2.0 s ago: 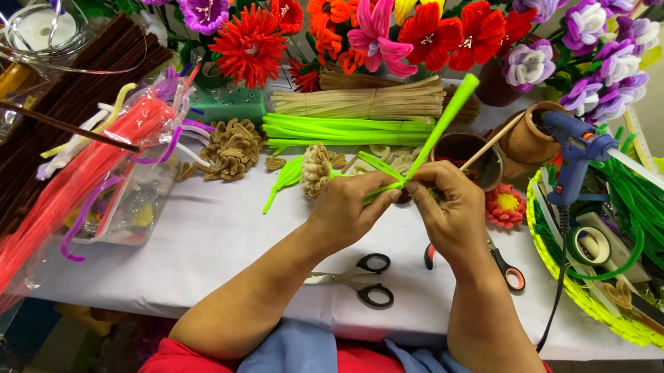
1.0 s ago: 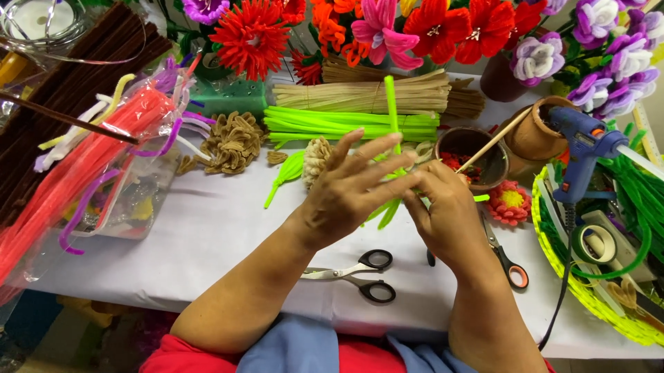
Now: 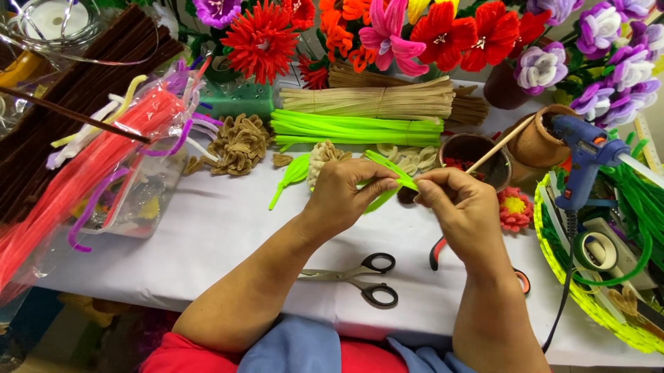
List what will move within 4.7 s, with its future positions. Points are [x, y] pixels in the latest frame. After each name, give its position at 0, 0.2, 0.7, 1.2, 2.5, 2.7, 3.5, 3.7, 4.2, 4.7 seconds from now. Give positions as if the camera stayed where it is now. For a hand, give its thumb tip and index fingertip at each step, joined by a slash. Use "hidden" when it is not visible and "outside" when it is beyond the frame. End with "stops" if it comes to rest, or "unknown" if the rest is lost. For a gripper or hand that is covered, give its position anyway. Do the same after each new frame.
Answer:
bunch of twisted lime green pipe cleaners: [400, 180] [400, 180] [397, 179] [372, 159] [397, 179] [398, 179] [401, 166] [398, 163] [347, 129] [382, 168]
left hand: [397, 180]/[401, 179] [403, 184]/[406, 182] [401, 180]/[404, 179] [351, 135]/[357, 140] [392, 164]/[392, 155] [388, 177]/[385, 172] [393, 172]/[392, 177] [383, 165]/[383, 169] [326, 119]/[328, 128] [370, 159]/[369, 158]
right hand: [421, 183]/[416, 182] [406, 190]/[400, 197] [409, 187]/[402, 197] [435, 182]/[423, 192] [403, 179]/[409, 166] [404, 180]/[409, 165] [391, 177]/[391, 185] [384, 180]/[386, 185] [385, 193]/[392, 197] [398, 175]/[398, 165]

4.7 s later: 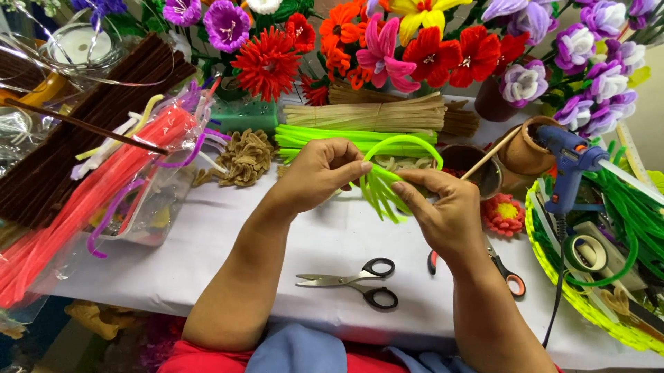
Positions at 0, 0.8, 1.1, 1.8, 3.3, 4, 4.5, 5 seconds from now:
bunch of twisted lime green pipe cleaners: [379, 176] [390, 139] [394, 144] [397, 149] [385, 154] [390, 161] [388, 163] [381, 159]
left hand: [368, 168]/[367, 167] [399, 137]/[389, 122] [403, 145]/[392, 129] [402, 160]/[397, 148] [383, 150]/[379, 147] [386, 155]/[386, 156] [392, 156]/[392, 156] [394, 163]/[390, 152]
right hand: [393, 181]/[392, 173] [401, 149]/[409, 147] [400, 164]/[409, 161] [402, 165]/[413, 162] [389, 172]/[399, 157] [395, 164]/[394, 165] [394, 169]/[389, 170] [382, 168]/[382, 171]

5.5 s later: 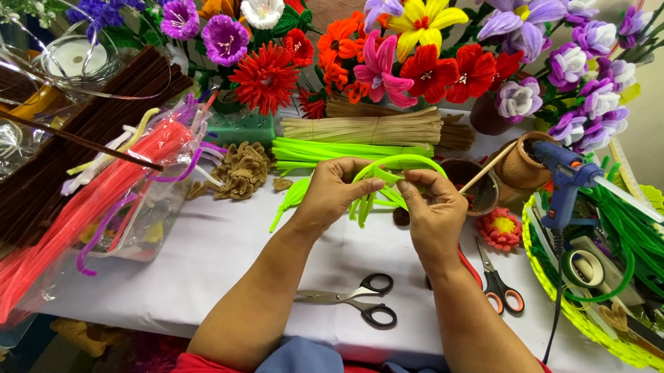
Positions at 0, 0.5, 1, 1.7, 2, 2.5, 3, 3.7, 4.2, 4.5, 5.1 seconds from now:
bunch of twisted lime green pipe cleaners: [381, 177] [377, 178] [377, 183] [384, 189] [373, 182] [372, 179] [381, 188] [384, 189] [369, 174] [367, 169] [393, 184]
left hand: [389, 182]/[384, 165] [380, 167]/[372, 151] [381, 168]/[379, 166] [393, 181]/[391, 181] [374, 164]/[375, 174] [371, 159]/[372, 164] [382, 172]/[382, 169] [391, 176]/[392, 183] [364, 156]/[367, 170] [357, 145]/[360, 161] [387, 167]/[390, 176]
right hand: [401, 179]/[407, 171] [383, 188]/[389, 185] [377, 193]/[383, 185] [390, 192]/[390, 193] [387, 191]/[387, 195] [400, 187]/[390, 181] [388, 194]/[383, 191] [387, 192]/[387, 191] [383, 197]/[381, 202] [399, 186]/[382, 190] [382, 190]/[383, 189]

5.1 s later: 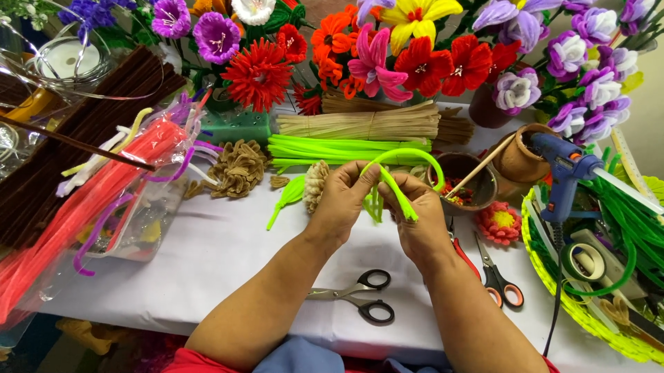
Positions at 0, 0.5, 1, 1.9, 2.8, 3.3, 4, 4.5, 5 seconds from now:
bunch of twisted lime green pipe cleaners: [389, 179] [370, 167] [357, 157] [384, 173] [378, 162] [387, 171] [357, 153] [386, 169] [367, 158]
left hand: [382, 163]/[385, 171] [362, 148]/[367, 166] [337, 140]/[341, 147] [382, 174]/[360, 153] [365, 162]/[350, 143] [379, 172]/[362, 147] [345, 149]/[316, 126] [378, 173]/[354, 143] [356, 154]/[326, 129]
right hand: [378, 185]/[379, 185] [365, 195]/[368, 197] [389, 180]/[387, 182] [385, 183]/[381, 189] [377, 194]/[376, 185] [381, 189]/[379, 187] [368, 194]/[376, 185] [374, 190]/[378, 188] [370, 196]/[373, 196]

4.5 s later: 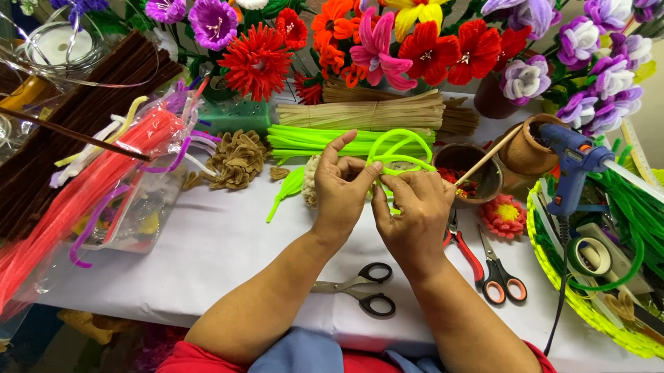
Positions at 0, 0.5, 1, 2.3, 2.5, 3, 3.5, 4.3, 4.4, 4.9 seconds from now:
bunch of twisted lime green pipe cleaners: [388, 161] [369, 149] [383, 174] [377, 176] [378, 175] [381, 173] [377, 164] [371, 163] [371, 161] [384, 158]
left hand: [380, 164]/[355, 134] [357, 145]/[326, 119] [380, 171]/[372, 127] [371, 168]/[371, 123] [373, 169]/[374, 124] [371, 169]/[368, 126] [384, 171]/[365, 123] [382, 168]/[360, 116] [384, 168]/[362, 119] [374, 154]/[371, 134]
right hand: [376, 182]/[380, 180] [372, 188]/[375, 189] [395, 169]/[396, 165] [394, 192]/[391, 181] [395, 197]/[390, 184] [395, 192]/[391, 183] [394, 188]/[396, 171] [386, 187]/[386, 172] [383, 183]/[384, 171] [393, 172]/[400, 167]

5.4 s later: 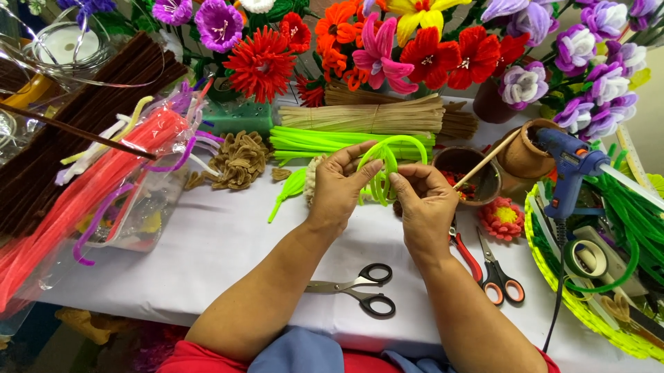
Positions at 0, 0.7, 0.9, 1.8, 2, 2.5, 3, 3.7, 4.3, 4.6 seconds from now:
bunch of twisted lime green pipe cleaners: [386, 162] [382, 161] [386, 163] [381, 160] [376, 161] [377, 160] [373, 176] [377, 178] [382, 169] [383, 166]
left hand: [386, 161]/[376, 138] [380, 165]/[360, 140] [384, 166]/[358, 139] [390, 170]/[380, 158] [387, 173]/[380, 161] [386, 171]/[378, 157] [376, 172]/[375, 167] [379, 176]/[377, 173] [381, 166]/[379, 168] [382, 162]/[379, 165]
right hand: [390, 175]/[398, 172] [382, 178]/[393, 172] [386, 177]/[397, 171] [388, 175]/[395, 166] [385, 174]/[389, 164] [385, 178]/[391, 163] [384, 183]/[387, 169] [388, 178]/[391, 162] [396, 175]/[411, 153] [397, 175]/[414, 156]

